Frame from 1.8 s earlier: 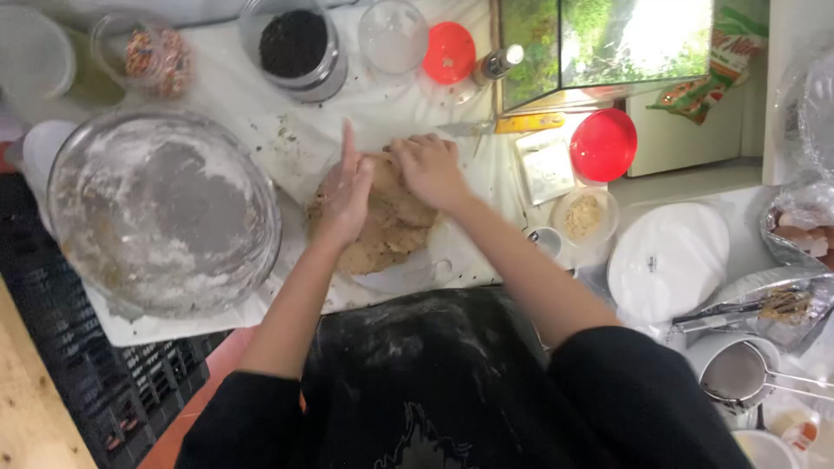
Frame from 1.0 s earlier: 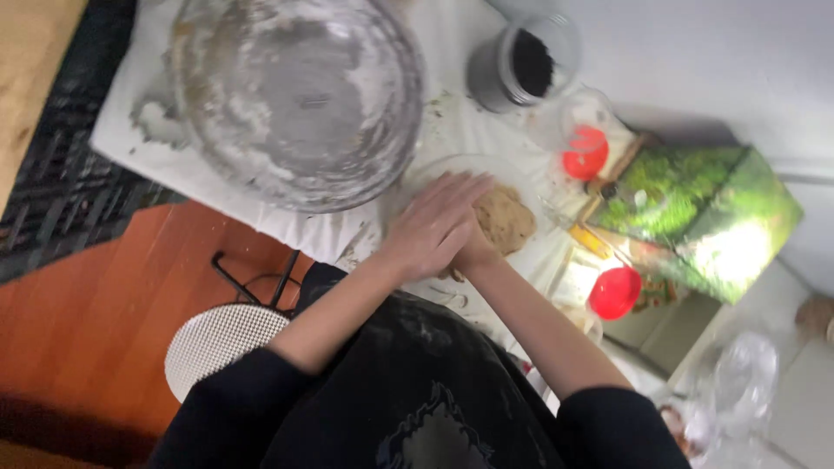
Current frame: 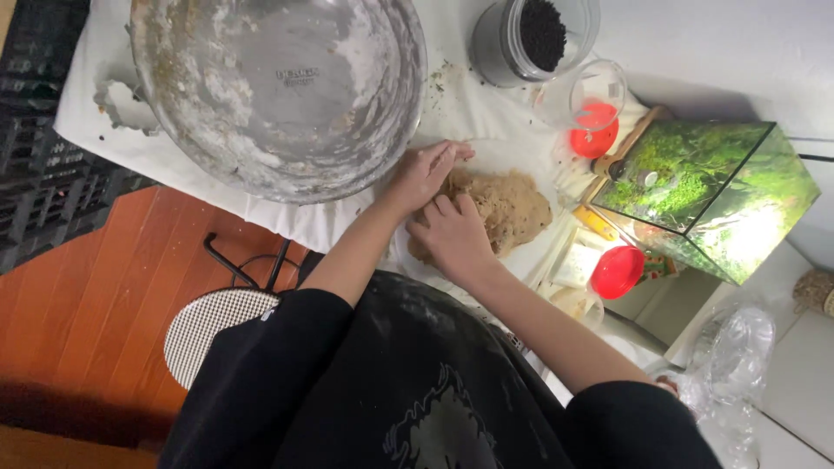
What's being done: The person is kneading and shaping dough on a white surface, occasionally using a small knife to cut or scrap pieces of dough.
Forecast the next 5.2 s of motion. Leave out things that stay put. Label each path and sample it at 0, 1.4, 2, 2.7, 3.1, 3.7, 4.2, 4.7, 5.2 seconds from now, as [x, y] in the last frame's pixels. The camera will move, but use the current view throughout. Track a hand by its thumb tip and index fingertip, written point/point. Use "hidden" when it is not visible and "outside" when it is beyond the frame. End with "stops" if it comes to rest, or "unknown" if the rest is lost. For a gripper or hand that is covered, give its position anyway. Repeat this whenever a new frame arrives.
tan speckled dough: [485, 215] [486, 214] [489, 231] [481, 212] [471, 229] [469, 217] [481, 211] [468, 197] [480, 200]
left hand: [452, 148]/[465, 149] [523, 177]/[526, 160] [483, 245]/[490, 225] [484, 291]/[515, 240] [538, 223]/[570, 172] [520, 172]/[504, 172] [535, 129]/[535, 90] [495, 227]/[513, 173] [527, 247]/[562, 187]
right hand: [430, 251]/[415, 228] [543, 190]/[554, 181] [494, 284]/[523, 256] [508, 220]/[530, 188] [493, 183]/[503, 197] [531, 196]/[559, 175] [534, 243]/[550, 192] [497, 193]/[522, 166] [532, 199]/[582, 141]

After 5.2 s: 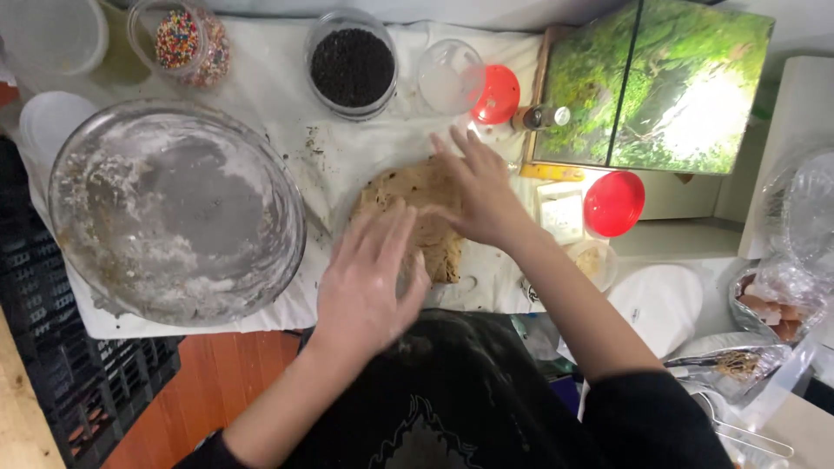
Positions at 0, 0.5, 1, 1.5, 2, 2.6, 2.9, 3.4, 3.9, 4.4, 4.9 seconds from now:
tan speckled dough: [410, 219] [402, 237] [399, 238] [397, 232] [405, 222] [415, 222] [410, 227] stops
yellow-handled knife: [526, 169] [526, 169] [518, 176] [519, 185] [523, 186] [515, 220] [480, 206] [477, 226] [484, 261] [471, 213] [493, 256]
left hand: [417, 266]/[406, 207] [455, 212]/[465, 185] [438, 233]/[435, 219] [415, 306]/[447, 254] [413, 287]/[435, 252] [438, 293]/[445, 246] [405, 284]/[401, 248] [382, 306]/[356, 261] [377, 303]/[338, 242] [383, 299]/[344, 236] [384, 298]/[346, 236]
right hand: [429, 206]/[435, 138] [437, 276]/[423, 254] [515, 192]/[517, 169] [526, 200]/[526, 174] [541, 204]/[541, 188] [529, 252]/[537, 216] [499, 233]/[494, 200] [494, 249]/[487, 223] [490, 283]/[492, 259] [480, 236]/[483, 209] [496, 275]/[504, 260]

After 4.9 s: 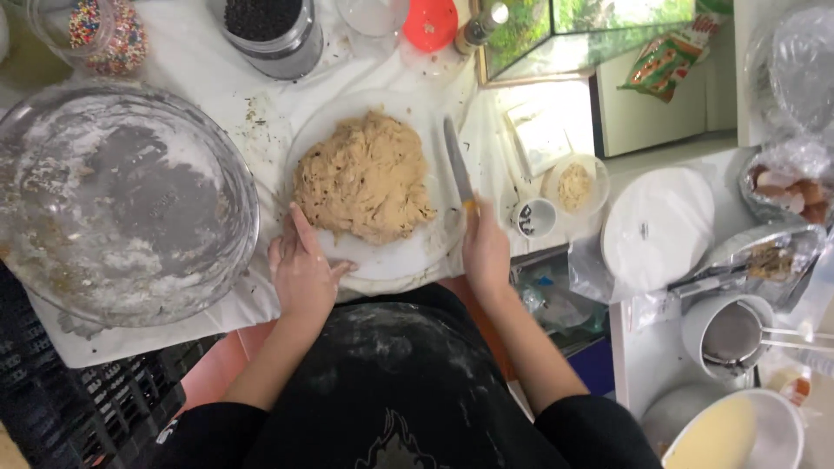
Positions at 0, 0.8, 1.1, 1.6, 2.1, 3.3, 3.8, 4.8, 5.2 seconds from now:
tan speckled dough: [364, 177] [364, 177] [364, 177] [364, 177] [364, 177] [350, 182] [355, 162] [372, 182] [362, 194]
yellow-handled knife: [467, 198] [419, 193] [431, 231] [432, 180] [435, 230] [489, 290] [485, 294] [483, 268] [489, 265]
left hand: [355, 264]/[290, 202] [358, 260]/[284, 204] [359, 259]/[291, 200] [369, 270]/[304, 213] [355, 258]/[304, 193] [384, 255]/[406, 205] [403, 174]/[391, 148] [372, 254]/[446, 240] [393, 295]/[412, 262]
right hand: [470, 215]/[476, 198] [423, 227]/[428, 195] [436, 260]/[441, 234] [442, 190]/[439, 180] [444, 241]/[444, 229] [502, 305]/[494, 290] [494, 307]/[485, 294] [477, 294]/[487, 264] [485, 287]/[490, 263]

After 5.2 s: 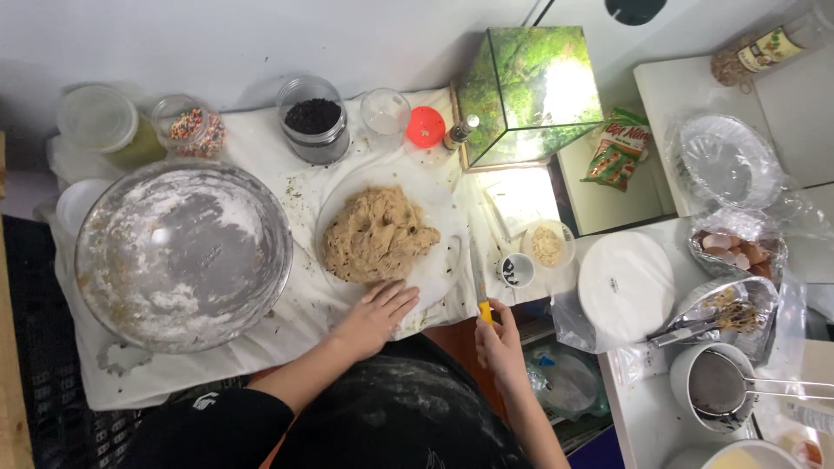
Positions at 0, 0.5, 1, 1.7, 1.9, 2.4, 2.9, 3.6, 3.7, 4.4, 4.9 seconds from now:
tan speckled dough: [378, 234] [386, 218] [396, 221] [390, 215] [390, 217] [393, 213] [392, 211] [391, 220] [391, 220] [384, 213] [386, 231]
yellow-handled knife: [483, 302] [467, 300] [457, 284] [476, 231] [468, 229] [440, 259] [445, 218] [422, 253] [423, 251] [388, 202] [416, 227]
round white cutting board: [391, 237] [397, 220] [406, 226] [403, 205] [405, 204] [405, 198] [405, 192] [409, 212] [409, 212] [405, 204] [395, 218]
left hand: [397, 327]/[416, 296] [437, 269]/[438, 257] [388, 261]/[363, 183] [403, 276]/[358, 199] [388, 273]/[341, 194] [371, 277]/[345, 196] [366, 275]/[355, 200] [352, 259]/[352, 216] [352, 259]/[353, 221] [367, 279]/[352, 228] [399, 179]/[399, 176]
right hand: [479, 320]/[485, 302] [467, 322]/[470, 301] [439, 308]/[457, 275] [474, 260]/[477, 233] [462, 256]/[466, 229] [438, 294]/[440, 266] [449, 257]/[450, 232] [430, 301]/[430, 277] [433, 303]/[434, 278] [412, 240]/[405, 216] [439, 280]/[429, 252]

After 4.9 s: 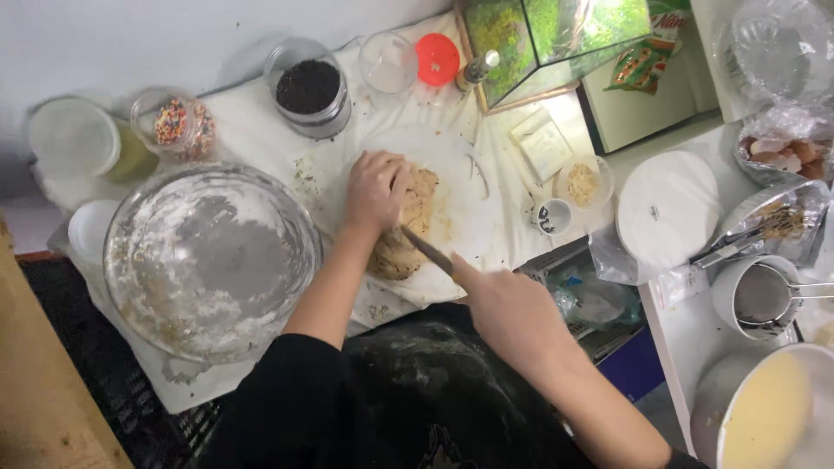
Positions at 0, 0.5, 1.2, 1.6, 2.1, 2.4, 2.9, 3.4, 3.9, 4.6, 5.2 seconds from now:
tan speckled dough: [401, 221] [404, 218] [401, 224] [403, 215] [407, 249] [394, 232] [394, 220] [401, 244] [408, 217] [403, 222] [392, 235]
yellow-handled knife: [451, 268] [484, 158] [444, 149] stops
left hand: [409, 175]/[408, 170] [406, 168]/[399, 150] [407, 217]/[402, 146] [388, 189]/[393, 153] [394, 241]/[395, 214] [383, 259]/[376, 227] [367, 199]/[352, 168] [370, 174]/[359, 180] [385, 166]/[369, 174] [389, 264]/[388, 214] [357, 168]/[366, 146]
right hand: [474, 291]/[458, 259] [501, 197]/[490, 154] [406, 205]/[404, 161] [427, 179]/[418, 154] [428, 232]/[423, 205] [404, 292]/[395, 252] [382, 190]/[386, 152] [374, 166]/[389, 171] [409, 171]/[415, 162] [412, 184]/[413, 181] [376, 257]/[359, 197]

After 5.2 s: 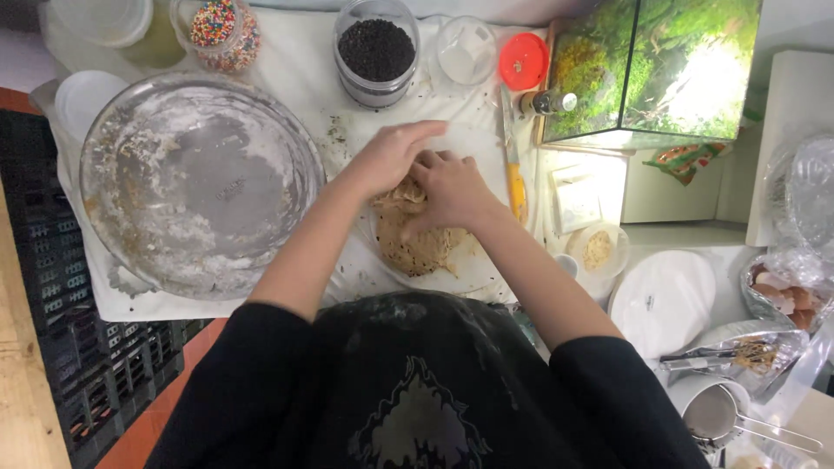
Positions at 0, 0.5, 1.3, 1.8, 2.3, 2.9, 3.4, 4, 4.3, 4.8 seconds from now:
tan speckled dough: [417, 219] [418, 212] [457, 220] [452, 220] [440, 205] [435, 189] [475, 215] [513, 241] [494, 230] [482, 229]
left hand: [424, 141]/[441, 122] [445, 154]/[475, 128] [437, 146]/[466, 129] [435, 148]/[458, 130] [409, 181]/[413, 153] [411, 183]/[388, 142] [413, 184]/[409, 147] [409, 187]/[407, 153] [418, 192]/[412, 159] [419, 195]/[411, 163]
right hand: [406, 238]/[408, 170] [421, 220]/[412, 185] [500, 264]/[499, 238] [493, 302]/[479, 216] [407, 253]/[419, 190] [450, 199]/[457, 166] [521, 215]/[518, 186] [587, 260]/[589, 228] [545, 258]/[539, 221] [531, 247]/[526, 208]

